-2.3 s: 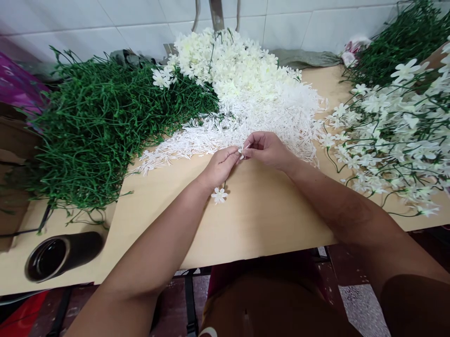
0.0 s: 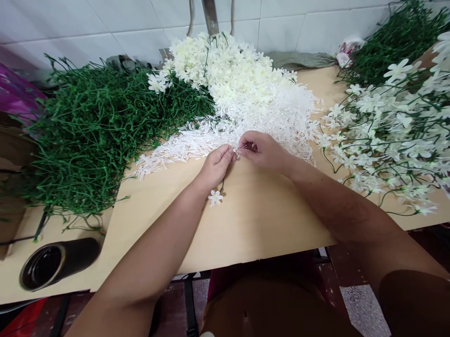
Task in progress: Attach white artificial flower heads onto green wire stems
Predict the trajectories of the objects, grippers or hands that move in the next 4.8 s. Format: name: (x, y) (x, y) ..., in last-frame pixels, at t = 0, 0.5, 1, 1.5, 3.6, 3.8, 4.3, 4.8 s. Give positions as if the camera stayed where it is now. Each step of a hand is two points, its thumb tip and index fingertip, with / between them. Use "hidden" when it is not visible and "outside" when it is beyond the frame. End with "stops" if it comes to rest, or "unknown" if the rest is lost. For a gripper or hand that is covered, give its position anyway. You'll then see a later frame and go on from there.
right hand: (238, 151)/(243, 152) (238, 153)/(243, 158) (233, 154)/(243, 160) (231, 147)/(241, 155) (378, 71)/(370, 69) (256, 120)/(255, 125) (244, 124)/(240, 122) (259, 95)/(268, 95)

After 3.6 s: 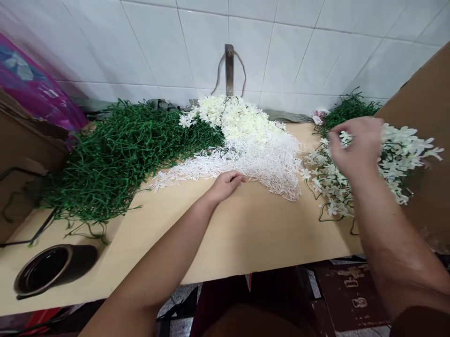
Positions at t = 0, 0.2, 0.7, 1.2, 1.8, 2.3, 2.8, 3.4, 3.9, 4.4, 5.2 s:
white flower head: hidden hidden hidden hidden hidden (269, 141) (241, 162) (229, 167) stops
left hand: (244, 177)/(244, 183) (245, 177)/(242, 183) (244, 177)/(242, 183) (243, 177)/(243, 182) (243, 177)/(243, 183) (244, 177)/(243, 182) (239, 168)/(236, 164) (228, 165)/(225, 168) (231, 166)/(227, 172) (235, 166)/(230, 173) (231, 164)/(227, 173)
right hand: (329, 135)/(326, 133) (257, 155)/(255, 158) (247, 156)/(243, 154) (260, 139)/(266, 140) (269, 144)/(266, 143) (267, 140)/(266, 142) (243, 163)/(245, 163) (235, 174)/(238, 167) (229, 174)/(237, 167) stops

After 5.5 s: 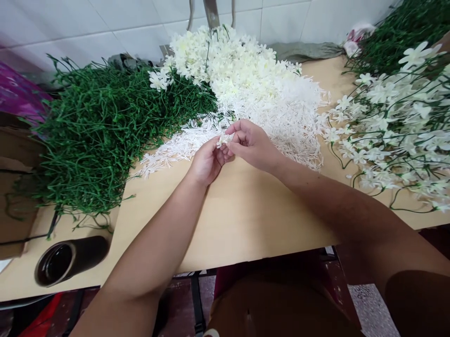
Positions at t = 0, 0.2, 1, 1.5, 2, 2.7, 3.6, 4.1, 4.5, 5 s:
left hand: (225, 133)/(221, 146) (225, 133)/(222, 146) (224, 133)/(220, 149) (227, 133)/(221, 147) (230, 133)/(225, 146) (235, 137)/(226, 142) stops

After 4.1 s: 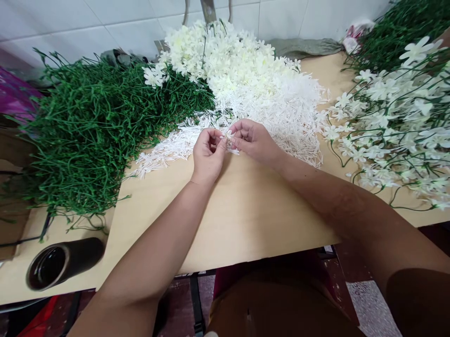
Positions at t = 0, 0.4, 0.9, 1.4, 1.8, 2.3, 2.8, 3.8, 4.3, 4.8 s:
white flower head: (229, 137) (228, 139) (227, 140) (231, 137) (230, 142) (230, 145) (232, 145) (235, 146) (255, 168) (251, 170)
forked green wire stem: hidden hidden hidden hidden hidden hidden (157, 116) (163, 97) (231, 169) (236, 181)
left hand: (233, 135)/(221, 137) (232, 136)/(222, 139) (231, 136)/(222, 139) (230, 134)/(222, 137) (231, 136)/(224, 141) (232, 135)/(225, 143) (161, 122)/(158, 115) (165, 88)/(173, 94) (235, 164)/(237, 167) (247, 175)/(247, 175)
right hand: (228, 141)/(232, 135) (226, 141)/(232, 133) (219, 142)/(233, 139) (230, 140)/(234, 140) (229, 142)/(233, 137) (229, 143)/(234, 144) (231, 147)/(232, 149) (233, 145)/(235, 144) (248, 171)/(251, 168) (246, 176)/(252, 173)

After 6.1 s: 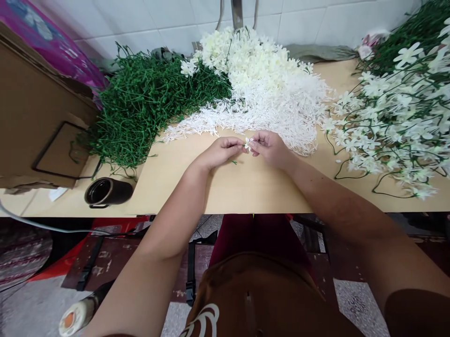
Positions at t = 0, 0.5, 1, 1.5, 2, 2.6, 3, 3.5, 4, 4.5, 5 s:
white flower head: (248, 144) (250, 145) (251, 145) (249, 147) (249, 148) (250, 152) (250, 155) (252, 143) (251, 150) (250, 153) (275, 148)
forked green wire stem: (233, 153) (235, 155) (238, 155) (240, 158) (240, 161) (240, 165) (240, 166) (238, 161) (238, 162) (238, 164) (249, 159)
left hand: (248, 149)/(246, 152) (251, 151)/(247, 155) (251, 147)/(245, 154) (252, 142)/(243, 153) (253, 142)/(242, 156) (256, 147)/(243, 160) (257, 148)/(243, 161) (255, 137)/(248, 154) (255, 142)/(243, 159) (256, 144)/(241, 160) (244, 137)/(245, 148)
right hand: (241, 145)/(251, 146) (244, 146)/(252, 147) (245, 145)/(253, 146) (244, 145)/(253, 147) (243, 148)/(254, 149) (243, 154)/(255, 151) (243, 155)/(255, 152) (246, 142)/(257, 142) (245, 152)/(256, 148) (241, 156)/(254, 151) (275, 145)/(271, 144)

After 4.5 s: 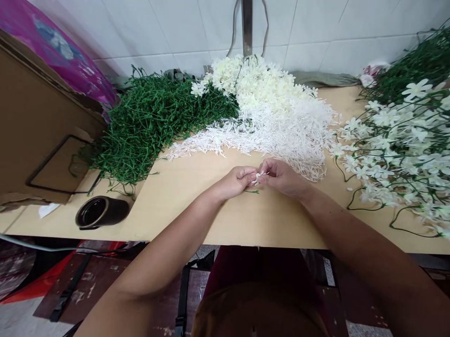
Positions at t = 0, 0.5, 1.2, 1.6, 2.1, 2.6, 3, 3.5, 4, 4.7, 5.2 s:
white flower head: (258, 177) (284, 172) (280, 177) stops
forked green wire stem: (245, 187) (257, 182) stops
white plastic stamen: hidden hidden hidden (265, 115) (252, 131) (242, 150) (244, 152) (259, 132) (265, 128) (265, 128) (262, 119)
left hand: (267, 173)/(249, 184) (252, 159)/(253, 170) (253, 162)/(255, 172) (252, 162)/(254, 171) (247, 153)/(249, 149) (244, 151)/(239, 155) (245, 151)/(241, 156) (228, 145)/(230, 147) (224, 120)/(227, 120) (247, 129)/(251, 128) (245, 121)/(242, 120)
right hand: (250, 183)/(263, 175) (285, 171)/(281, 169) (254, 121)/(250, 124) (260, 119)/(263, 114) (248, 134)/(251, 129) (244, 153)/(243, 150) (245, 154)/(245, 154) (254, 133)/(255, 137) (263, 130)/(266, 133) (262, 132)/(267, 133) (256, 120)/(266, 123)

